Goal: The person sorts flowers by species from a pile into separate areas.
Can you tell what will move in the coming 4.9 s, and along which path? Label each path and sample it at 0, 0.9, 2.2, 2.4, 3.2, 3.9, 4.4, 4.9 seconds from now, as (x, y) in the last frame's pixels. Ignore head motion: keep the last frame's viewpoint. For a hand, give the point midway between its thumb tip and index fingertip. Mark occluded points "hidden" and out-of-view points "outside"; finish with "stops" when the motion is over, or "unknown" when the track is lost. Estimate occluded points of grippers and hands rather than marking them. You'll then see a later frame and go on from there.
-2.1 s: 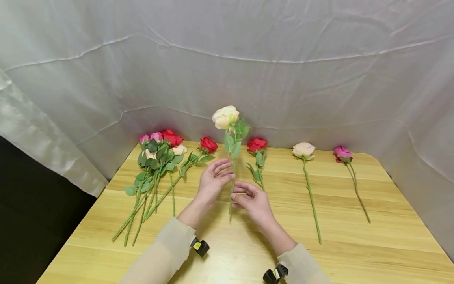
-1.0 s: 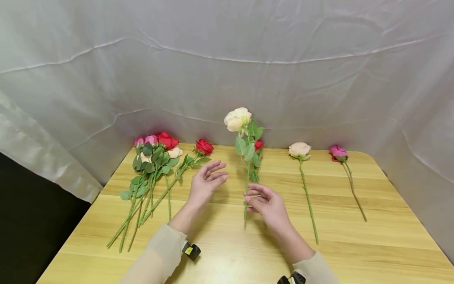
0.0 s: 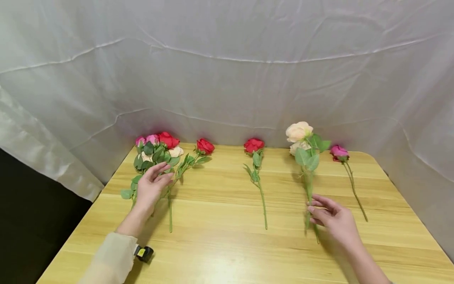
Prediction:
cream rose with leafy stem: (307, 165) (318, 179) stops
red rose with slender leaves: (179, 173) (179, 173) (180, 175) (180, 176) (179, 179) (198, 173) (212, 161) (223, 153)
left hand: (171, 169) (165, 180) (173, 184) (174, 184) (176, 184) (195, 180) (211, 172) (224, 168)
right hand: (311, 201) (323, 210) (313, 194) (305, 192) (277, 180) (253, 183) (231, 186) (220, 193)

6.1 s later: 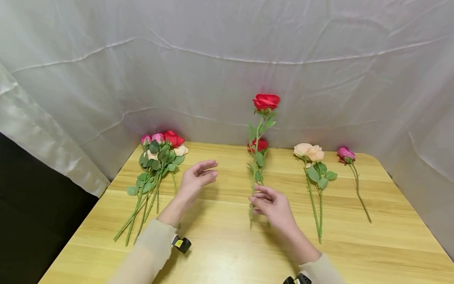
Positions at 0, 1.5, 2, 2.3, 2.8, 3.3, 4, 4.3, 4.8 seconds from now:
red rose with slender leaves: (257, 146) (271, 175) (269, 177) (267, 178) (265, 178) (269, 175) stops
pink rose with dark leaves: (158, 160) (158, 160) (158, 160) (158, 162) (159, 163) (158, 158) (182, 152) (205, 151) (233, 153)
left hand: (217, 168) (156, 178) (160, 176) (162, 177) (161, 175) (161, 171) (189, 167) (211, 167) (237, 168)
right hand: (253, 193) (277, 214) (275, 214) (274, 214) (274, 213) (280, 200) (270, 171) (255, 173) (244, 185)

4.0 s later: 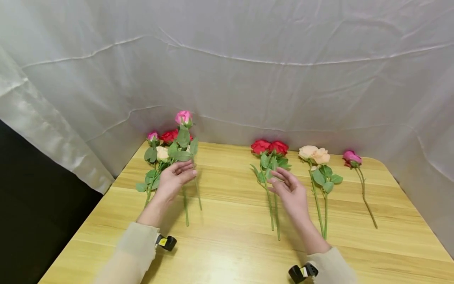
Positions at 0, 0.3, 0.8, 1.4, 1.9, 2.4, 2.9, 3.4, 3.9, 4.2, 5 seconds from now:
pink rose with dark leaves: (189, 151) (211, 152) (239, 154) (251, 154) (257, 154) (276, 155) (316, 160) (359, 172) (379, 182) (383, 188) (375, 193)
left hand: (195, 167) (216, 167) (243, 169) (253, 170) (257, 171) (245, 171) (213, 170) (179, 173) (166, 178) (167, 183) (167, 183)
right hand: (275, 173) (260, 174) (249, 186) (253, 189) (258, 190) (278, 190) (314, 195) (351, 207) (374, 215) (384, 218) (378, 219)

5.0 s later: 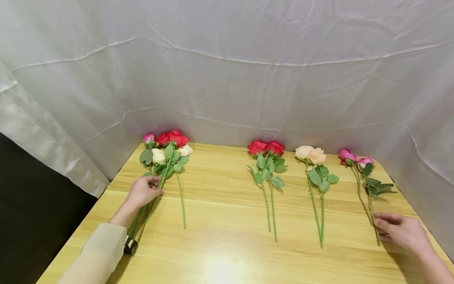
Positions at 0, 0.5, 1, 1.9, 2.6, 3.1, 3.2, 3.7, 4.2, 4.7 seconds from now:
full red rose with broad leaf: (166, 172) (165, 170) (169, 166) (176, 166) (206, 155) (226, 151) (231, 150) (242, 149) (244, 150) (249, 149)
left hand: (163, 185) (161, 183) (161, 180) (172, 179) (203, 173) (226, 173) (230, 173) (244, 174) (247, 175) (243, 174)
right hand: (374, 217) (374, 216) (377, 212) (332, 185) (288, 175) (260, 183) (256, 185) (245, 193) (247, 194) (253, 194)

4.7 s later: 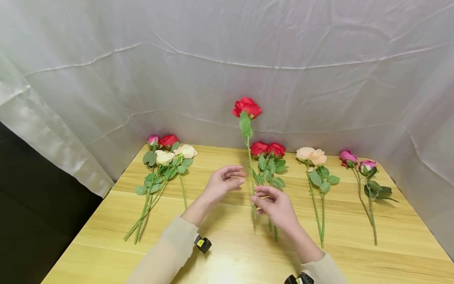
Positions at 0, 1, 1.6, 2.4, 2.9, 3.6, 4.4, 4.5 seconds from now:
full red rose with broad leaf: (249, 149) (273, 177) (269, 179) stops
long cream rose with many leaves: (170, 173) (170, 173) (170, 173) (170, 173) (172, 173) (180, 166) (217, 151) (221, 151)
left hand: (244, 174) (171, 176) (165, 185) (165, 186) (166, 185) (180, 173) (219, 164) (224, 163)
right hand: (254, 194) (278, 209) (274, 211) (273, 212) (275, 205) (276, 182) (245, 185) (242, 187)

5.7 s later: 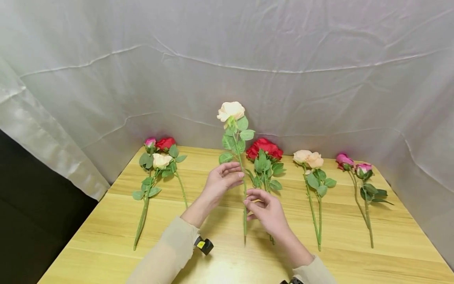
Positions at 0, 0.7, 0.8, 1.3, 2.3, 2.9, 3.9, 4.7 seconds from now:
long cream rose with many leaves: (239, 156) (274, 158) (282, 161) (303, 171) (308, 189) stops
pale yellow rose: (150, 189) (150, 189) (150, 189) (150, 189) (150, 189) (153, 184) (155, 184) (164, 170)
left hand: (242, 170) (220, 172) (213, 172) (185, 176) (150, 191) (146, 198) (151, 194) (163, 181)
right hand: (246, 198) (278, 200) (286, 202) (311, 209) (320, 222) (319, 222) (319, 222) (317, 198)

